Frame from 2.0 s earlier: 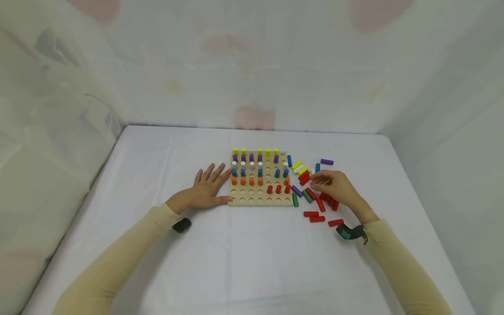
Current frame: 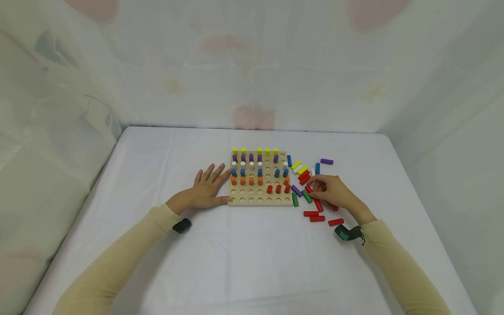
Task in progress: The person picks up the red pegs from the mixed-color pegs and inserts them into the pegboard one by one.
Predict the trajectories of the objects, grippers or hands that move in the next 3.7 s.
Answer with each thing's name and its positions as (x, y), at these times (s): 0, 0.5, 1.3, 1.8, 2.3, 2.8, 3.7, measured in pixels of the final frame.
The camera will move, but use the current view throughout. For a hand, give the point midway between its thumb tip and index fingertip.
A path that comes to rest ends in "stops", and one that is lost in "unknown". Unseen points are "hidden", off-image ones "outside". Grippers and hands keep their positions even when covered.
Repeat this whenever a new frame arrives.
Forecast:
red wooden peg: (310, 190) (309, 188) (311, 182) (308, 180) (302, 179) (296, 177) hidden
right hand: (304, 191) (304, 190) (306, 184) (303, 182) (297, 181) (290, 179) unknown

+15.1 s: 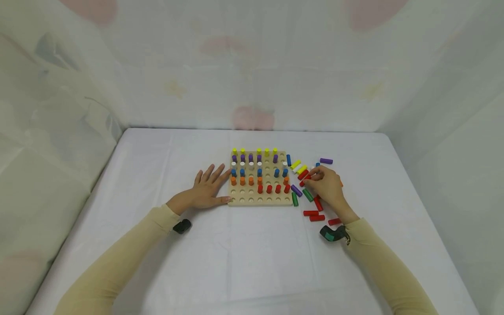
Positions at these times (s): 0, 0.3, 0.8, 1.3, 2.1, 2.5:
red wooden peg: (306, 180) (306, 178) (304, 176) (298, 175) (287, 172) hidden
right hand: (302, 179) (303, 177) (300, 176) (293, 174) (282, 172) unknown

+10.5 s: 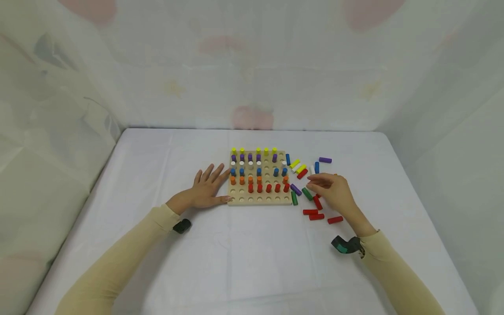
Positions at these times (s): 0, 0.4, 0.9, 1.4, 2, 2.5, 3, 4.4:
red wooden peg: (317, 202) (317, 202) (318, 203) (316, 202) (315, 201) (315, 201) (314, 200) (296, 186)
right hand: (303, 183) (312, 192) (315, 199) (312, 202) (310, 202) (309, 203) (308, 202) (289, 186)

